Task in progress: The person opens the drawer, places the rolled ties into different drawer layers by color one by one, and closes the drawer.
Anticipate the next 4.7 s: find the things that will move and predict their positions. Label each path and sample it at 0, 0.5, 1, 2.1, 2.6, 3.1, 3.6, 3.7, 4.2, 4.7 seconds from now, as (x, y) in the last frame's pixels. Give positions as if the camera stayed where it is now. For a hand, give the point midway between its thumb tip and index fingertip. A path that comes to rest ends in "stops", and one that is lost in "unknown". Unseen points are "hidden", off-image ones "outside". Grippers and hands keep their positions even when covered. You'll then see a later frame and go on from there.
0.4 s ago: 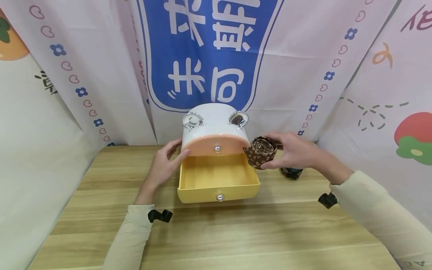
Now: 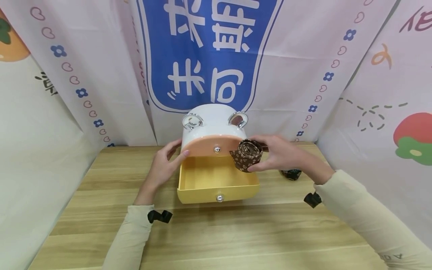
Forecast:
brown patterned rolled tie: (247, 154) (239, 159) (232, 165) (220, 171) stops
right hand: (241, 157) (232, 160) (223, 166) (211, 173) (211, 174) (212, 175) (217, 171) (218, 170) (221, 189) (218, 207)

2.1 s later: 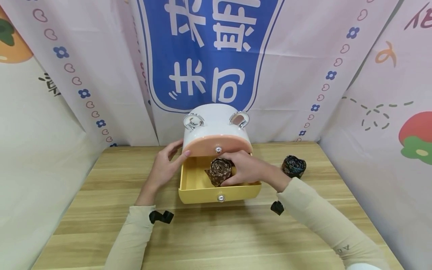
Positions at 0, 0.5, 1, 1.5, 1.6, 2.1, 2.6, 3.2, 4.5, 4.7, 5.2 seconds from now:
yellow drawer: (219, 187) (219, 187) (219, 187) (219, 187) (219, 187) (219, 187) (219, 187) (220, 189) (219, 175) (219, 173) (219, 169)
right hand: (213, 173) (212, 174) (214, 174) (218, 171) (220, 170) (222, 189) (220, 207) (218, 203) (216, 186) (215, 183) (216, 180)

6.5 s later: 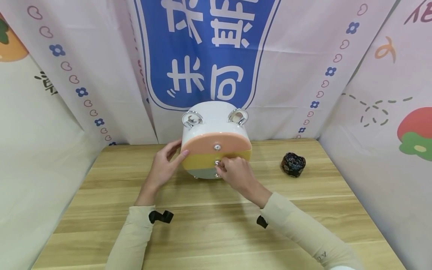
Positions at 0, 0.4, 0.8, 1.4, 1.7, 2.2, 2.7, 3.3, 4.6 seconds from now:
right hand: (214, 170) (215, 179) stops

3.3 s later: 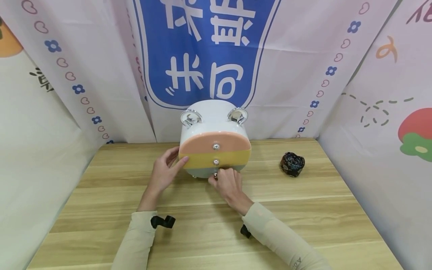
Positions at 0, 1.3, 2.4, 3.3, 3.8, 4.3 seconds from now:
right hand: (212, 179) (211, 179) (212, 179) (211, 185) (212, 190) (211, 194)

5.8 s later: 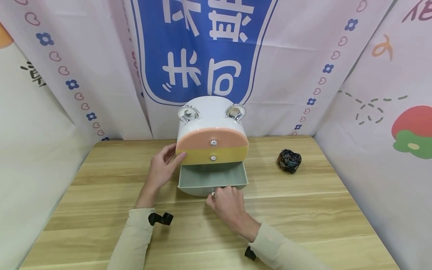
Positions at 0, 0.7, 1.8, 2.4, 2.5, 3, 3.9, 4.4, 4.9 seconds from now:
right hand: (210, 199) (210, 203) (216, 207) (240, 211) (246, 209) (276, 185) (288, 162) (283, 163) (283, 161)

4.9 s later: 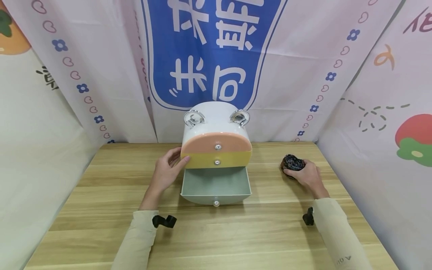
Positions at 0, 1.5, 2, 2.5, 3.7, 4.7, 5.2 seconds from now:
dark multicolored rolled tie: (292, 165) (285, 171) (273, 170) (256, 170) (226, 176) (214, 181) (215, 182)
right hand: (286, 166) (277, 173) (264, 171) (247, 172) (218, 180) (207, 185) (210, 184)

